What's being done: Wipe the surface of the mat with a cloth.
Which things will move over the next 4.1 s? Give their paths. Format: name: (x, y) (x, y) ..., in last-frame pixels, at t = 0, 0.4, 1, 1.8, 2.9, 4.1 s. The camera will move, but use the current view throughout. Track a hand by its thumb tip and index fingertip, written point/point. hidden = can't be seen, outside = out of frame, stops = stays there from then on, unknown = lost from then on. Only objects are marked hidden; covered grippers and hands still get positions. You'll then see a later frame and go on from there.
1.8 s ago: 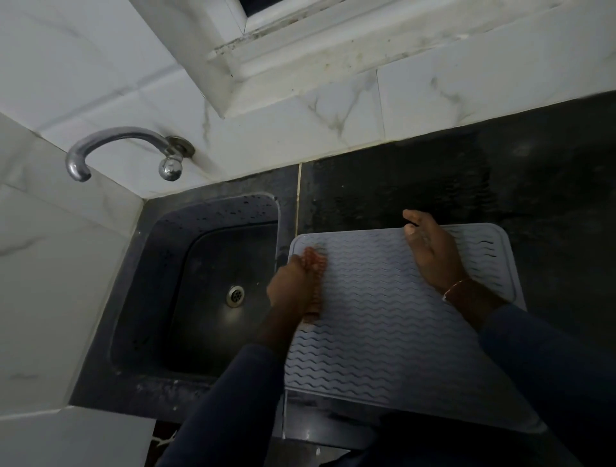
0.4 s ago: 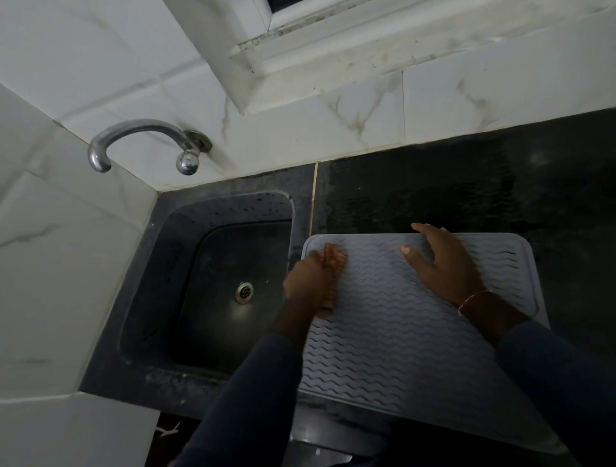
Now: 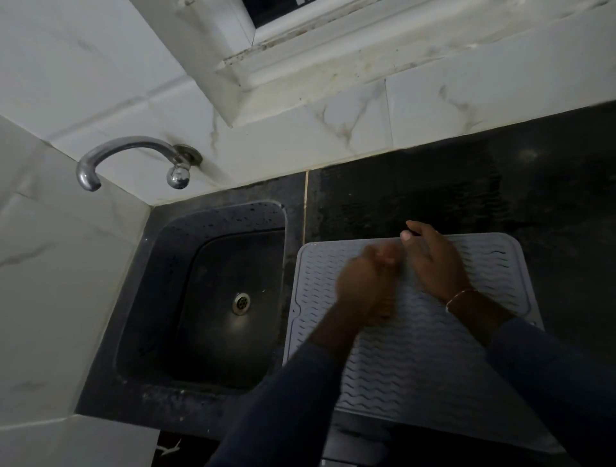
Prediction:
red checkered cloth: (387, 274) (330, 275) (396, 275) (397, 253) (306, 260) (312, 253)
left hand: (395, 258)/(384, 264) (341, 260)/(329, 267) (399, 263)/(389, 262) (394, 250)/(385, 246) (314, 244)/(303, 253) (316, 234)/(308, 242)

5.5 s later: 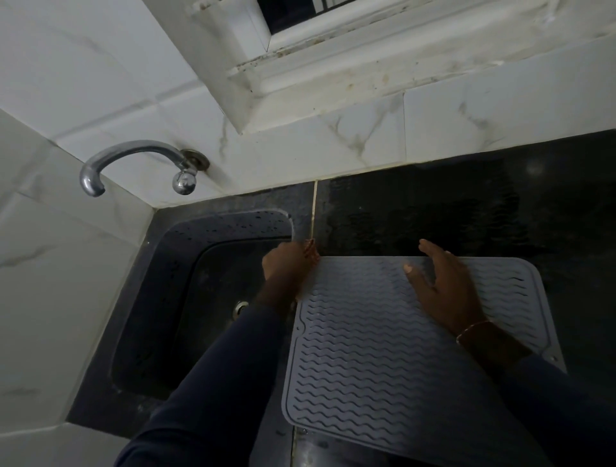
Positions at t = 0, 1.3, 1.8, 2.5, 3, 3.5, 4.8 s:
red checkered cloth: (309, 262) (366, 278) (316, 282) (314, 285) (373, 290) (372, 289) (455, 294)
left hand: (312, 248)/(300, 259) (363, 276)/(360, 264) (316, 261)/(307, 264) (323, 265)/(310, 268) (403, 299)/(394, 279) (385, 282)/(375, 280) (456, 282)/(448, 280)
right hand: (405, 265)/(421, 243) (409, 263)/(419, 241) (412, 264)/(420, 243) (410, 262)/(416, 244) (413, 261)/(419, 243) (412, 262)/(421, 241) (466, 246)/(459, 233)

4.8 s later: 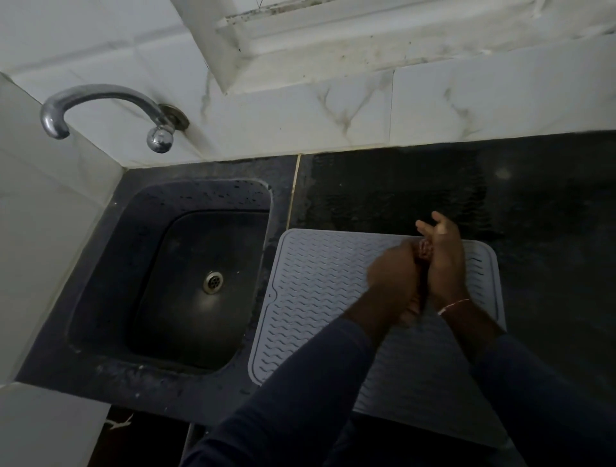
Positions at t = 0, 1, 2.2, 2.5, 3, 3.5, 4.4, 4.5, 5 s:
red checkered cloth: (421, 270) (316, 300) (330, 311) (285, 278) (291, 258) (298, 297) (291, 247) (287, 247) (269, 296)
left hand: (423, 259)/(416, 257) (318, 285)/(311, 286) (317, 288)/(315, 290) (273, 256)/(272, 262) (281, 230)/(281, 234) (294, 303)/(293, 285) (260, 391)/(273, 370) (257, 393)/(269, 368) (246, 394)/(258, 376)
right hand: (436, 223)/(431, 214) (387, 246)/(396, 232) (334, 310)/(354, 280) (336, 309)/(358, 279) (335, 303)/(350, 306) (323, 302)/(324, 298) (276, 247)/(281, 238) (275, 249)/(280, 242) (264, 304)/(267, 296)

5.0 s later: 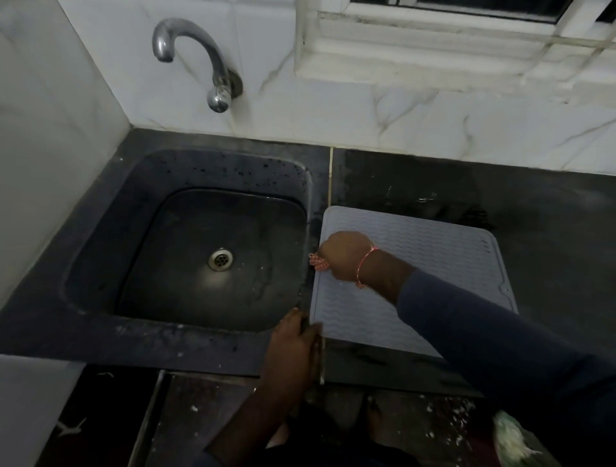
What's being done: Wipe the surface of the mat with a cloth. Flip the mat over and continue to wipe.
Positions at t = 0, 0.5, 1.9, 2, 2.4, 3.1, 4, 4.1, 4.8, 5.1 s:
grey ribbed silicone mat: (412, 279) (412, 279) (411, 281) (408, 282) (401, 282) (440, 237) (419, 196) stops
red checkered cloth: (320, 261) (304, 325) (397, 272) (399, 272) (431, 182) stops
left hand: (317, 342)/(318, 331) (275, 308)/(281, 297) (338, 266)/(326, 272) (339, 260)/(324, 271) (334, 246)/(320, 252) (374, 178)/(374, 186) (351, 214)/(351, 224) stops
right hand: (333, 261)/(330, 256) (315, 323)/(317, 322) (410, 260)/(412, 255) (414, 254)/(417, 262) (486, 268)/(512, 270) (523, 189)/(532, 195) (509, 222)/(504, 239) (509, 222)/(505, 239) (514, 228)/(510, 244) (515, 222)/(514, 244)

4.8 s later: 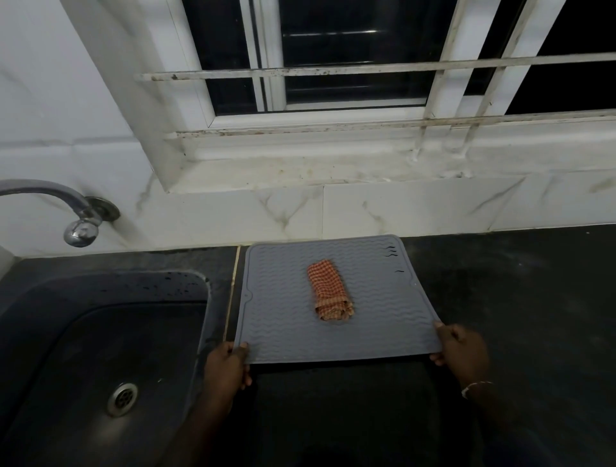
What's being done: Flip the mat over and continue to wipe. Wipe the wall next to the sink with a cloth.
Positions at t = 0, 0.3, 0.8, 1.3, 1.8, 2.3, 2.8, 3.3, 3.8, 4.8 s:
red checkered cloth: (330, 291) (330, 291) (322, 277) (363, 249) (372, 261) (366, 261) (342, 271) (372, 322) (184, 367) (32, 348)
left hand: (244, 345)/(247, 357) (242, 342)/(245, 351) (292, 311)/(280, 288) (292, 314)/(281, 289) (292, 314)/(282, 294) (292, 315)/(282, 292) (302, 352)/(282, 321) (274, 386)/(260, 369) (149, 376)/(177, 388) outside
right hand: (437, 324)/(437, 345) (436, 318)/(441, 344) (310, 297)/(323, 279) (361, 252)/(360, 247) (395, 237)/(405, 242) (373, 242)/(373, 242) (349, 288)/(340, 272) (375, 354)/(372, 333) (167, 378)/(163, 372) (4, 331)/(15, 332)

